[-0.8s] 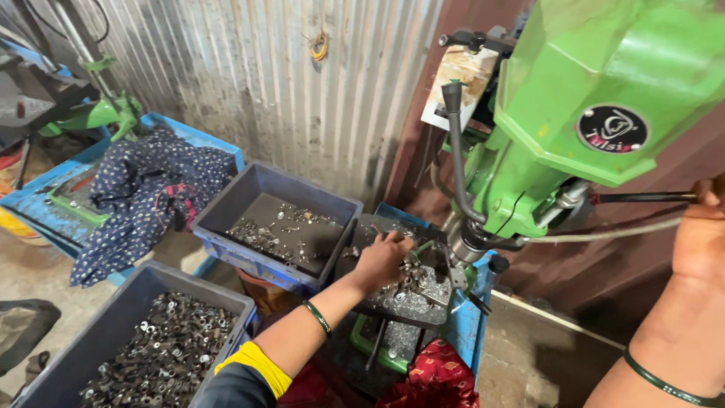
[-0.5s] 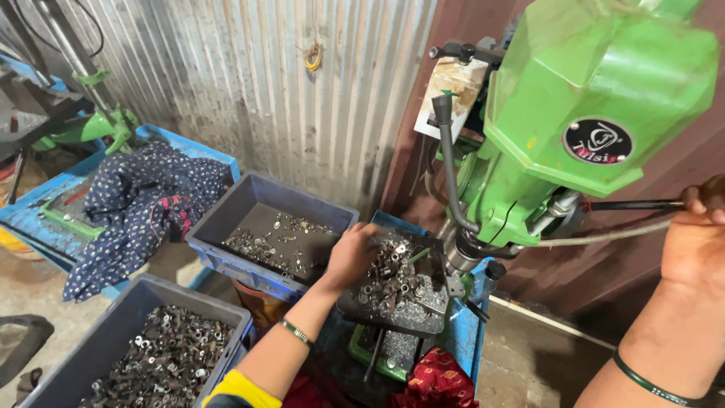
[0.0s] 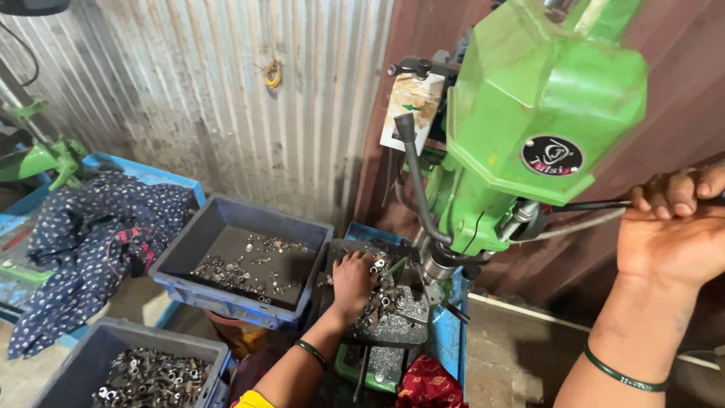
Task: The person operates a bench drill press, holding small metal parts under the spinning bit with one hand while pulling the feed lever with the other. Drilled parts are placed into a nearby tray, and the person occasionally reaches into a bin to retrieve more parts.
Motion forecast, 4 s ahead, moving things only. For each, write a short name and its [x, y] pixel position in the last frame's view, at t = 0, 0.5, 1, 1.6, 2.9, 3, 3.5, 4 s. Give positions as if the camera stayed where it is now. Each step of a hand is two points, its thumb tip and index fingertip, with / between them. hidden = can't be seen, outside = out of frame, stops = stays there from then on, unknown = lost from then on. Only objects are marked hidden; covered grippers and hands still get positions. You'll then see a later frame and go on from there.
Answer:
black-handled drill press feed lever: [638, 204] [644, 204] [597, 288] [616, 267] [627, 193] [628, 193] [625, 222] [598, 277]
left hand: [379, 268]/[376, 257] [412, 292]/[408, 278] [407, 284]/[408, 277] [406, 275]/[404, 275] [406, 291]/[403, 288] [406, 289]/[401, 285] [411, 281]/[410, 273] [403, 286]/[410, 267]
right hand: [722, 191]/[696, 214] outside/[689, 220] [693, 340]/[638, 336] outside/[655, 295] outside/[675, 203] outside/[676, 203] outside/[668, 255] [673, 333]/[621, 328]

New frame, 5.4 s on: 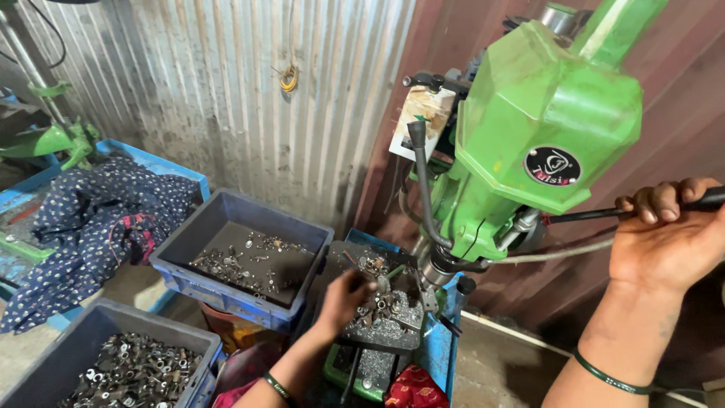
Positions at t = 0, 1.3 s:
black-handled drill press feed lever: [634, 210] [618, 275]
left hand: [380, 277]/[374, 272] [397, 273]/[389, 272]
right hand: outside/[678, 219] [716, 320]/[650, 307]

